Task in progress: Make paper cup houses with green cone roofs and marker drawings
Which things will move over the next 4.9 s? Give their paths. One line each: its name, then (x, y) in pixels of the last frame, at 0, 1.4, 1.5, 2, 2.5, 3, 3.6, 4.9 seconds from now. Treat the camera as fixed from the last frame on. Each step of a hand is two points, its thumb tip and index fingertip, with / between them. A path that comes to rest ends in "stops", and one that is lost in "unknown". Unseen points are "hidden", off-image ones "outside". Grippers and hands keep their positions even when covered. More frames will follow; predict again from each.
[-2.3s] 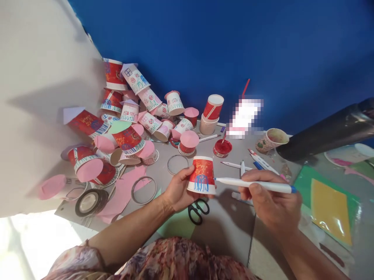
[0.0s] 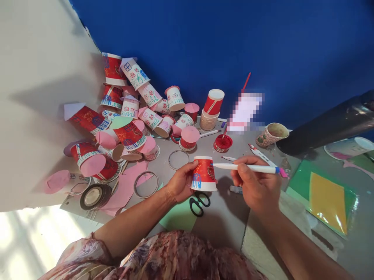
red paper cup with marker drawings: (203, 173) (207, 187) (208, 189) (215, 183) (218, 179) (216, 159) (204, 161) (206, 164)
white marker with blue end: (247, 168) (232, 167) (228, 167) (236, 165) (238, 159) (240, 161) (254, 176) (240, 179)
left hand: (198, 162)/(209, 163) (210, 178)/(218, 177) (211, 182)/(219, 179) (204, 198)/(218, 159) (215, 215)/(217, 156) (215, 179)/(203, 154) (206, 179)/(197, 144) (203, 182)/(203, 147)
right hand: (240, 163)/(236, 165) (220, 172)/(216, 161) (217, 176)/(213, 163) (224, 172)/(219, 157) (226, 167)/(224, 154) (214, 172)/(228, 156) (238, 173)/(232, 167) (228, 176)/(223, 177)

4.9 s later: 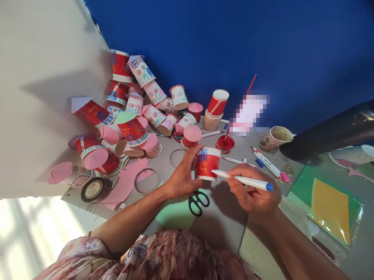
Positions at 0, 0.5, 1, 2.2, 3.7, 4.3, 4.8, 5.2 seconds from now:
white marker with blue end: (242, 180) (241, 179) (240, 181) (244, 179) (253, 181) (244, 186) (254, 182) (255, 180)
left hand: (203, 182)/(206, 147) (205, 183)/(207, 148) (202, 182)/(207, 148) (204, 185)/(207, 149) (211, 184)/(203, 145) (202, 182)/(204, 147) (206, 181)/(202, 146) (207, 183)/(204, 147)
right hand: (229, 176)/(225, 176) (229, 176)/(225, 177) (229, 178)/(225, 180) (232, 174)/(228, 178) (239, 178)/(235, 182) (230, 182)/(228, 185) (238, 177)/(235, 182) (240, 176)/(237, 180)

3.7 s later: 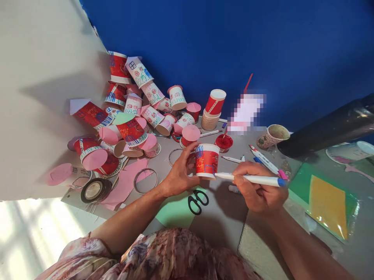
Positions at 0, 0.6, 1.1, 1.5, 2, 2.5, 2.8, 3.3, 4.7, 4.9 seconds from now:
red paper cup with marker drawings: (207, 160) (207, 162) (206, 161) (207, 162) (208, 164) (209, 164) (209, 165) (209, 165) (215, 156) (222, 161)
white marker with blue end: (250, 178) (241, 184) (250, 179) (251, 177) (242, 184) (253, 179) (251, 179) (247, 182) (250, 167) (263, 160)
left hand: (209, 182)/(201, 145) (201, 181)/(202, 146) (205, 180)/(200, 145) (206, 182)/(202, 146) (204, 184)/(206, 149) (207, 184)/(203, 148) (205, 185)/(205, 149) (204, 184)/(205, 149) (212, 179)/(202, 155) (197, 169)/(203, 147)
right hand: (236, 176)/(233, 179) (228, 179)/(225, 182) (235, 175)/(232, 180) (237, 173)/(234, 178) (228, 179)/(227, 182) (236, 174)/(235, 180) (236, 175)/(232, 180) (233, 178)/(230, 185) (237, 161)/(235, 159) (249, 156)/(245, 158)

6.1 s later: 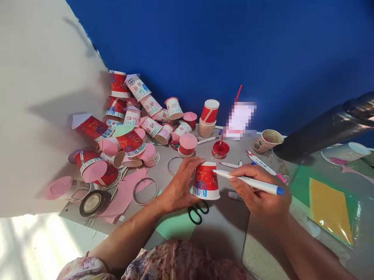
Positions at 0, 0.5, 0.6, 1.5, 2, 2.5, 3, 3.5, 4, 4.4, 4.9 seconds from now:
red paper cup with marker drawings: (206, 180) (206, 184) (206, 184) (206, 184) (206, 185) (207, 185) (207, 185) (208, 185) (207, 185) (208, 186) (209, 188)
white marker with blue end: (248, 181) (244, 182) (244, 182) (242, 184) (246, 183) (249, 182) (253, 181) (254, 184) (252, 189) (249, 193) (253, 191)
right hand: (230, 176)/(230, 178) (228, 177)/(225, 177) (228, 177)/(225, 177) (226, 180)/(223, 182) (228, 178)/(226, 181) (231, 176)/(230, 180) (235, 174)/(234, 178) (236, 176)/(236, 181) (233, 182)/(232, 187) (231, 183)/(229, 190) (234, 182)/(232, 188)

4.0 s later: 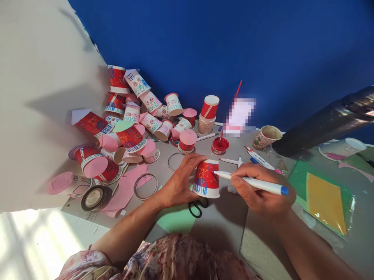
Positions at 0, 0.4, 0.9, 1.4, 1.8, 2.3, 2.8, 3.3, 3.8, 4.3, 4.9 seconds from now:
red paper cup with marker drawings: (207, 179) (208, 180) (208, 182) (208, 181) (209, 183) (209, 181) (207, 177) (207, 175) (207, 172) (205, 172) (195, 167)
white marker with blue end: (251, 181) (248, 186) (251, 183) (254, 182) (252, 180) (252, 182) (264, 169) (235, 160) (225, 156) (228, 153) (216, 172)
left hand: (210, 193)/(211, 159) (210, 194)/(211, 160) (210, 195)/(212, 162) (209, 196)/(211, 161) (209, 196)/(212, 162) (211, 195)/(211, 161) (208, 191)/(208, 157) (210, 191)/(205, 152) (213, 200)/(201, 154) (205, 195)/(203, 154) (195, 181)/(189, 151)
right hand: (233, 175)/(231, 180) (230, 176)/(229, 183) (233, 175)/(231, 181) (235, 173)/(234, 180) (233, 172)/(232, 178) (232, 173)/(233, 181) (243, 166)/(238, 162) (223, 164)/(221, 156) (219, 200)/(216, 150) (216, 188)/(214, 151) (217, 178)/(217, 177)

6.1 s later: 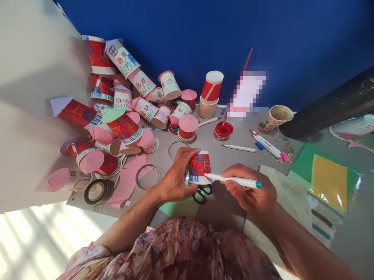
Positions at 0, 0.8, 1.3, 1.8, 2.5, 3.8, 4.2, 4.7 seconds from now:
red paper cup with marker drawings: (200, 168) (202, 170) (204, 169) (206, 169) (205, 168) (208, 169) (207, 169) (204, 169)
white marker with green end: (233, 180) (234, 190) (246, 189) (258, 187) (270, 183) (281, 182) (276, 181) (258, 191)
left hand: (196, 184)/(203, 152) (197, 185)/(204, 155) (199, 186)/(203, 153) (200, 189)/(201, 155) (206, 189)/(197, 154) (208, 192)/(200, 156) (206, 189)/(201, 155) (209, 189)/(204, 155)
right hand: (225, 180)/(220, 179) (226, 184)/(219, 184) (232, 182)/(228, 183) (238, 181)/(234, 182) (246, 176)/(241, 178) (253, 173)/(244, 176) (255, 172)/(246, 173) (232, 185)/(230, 184)

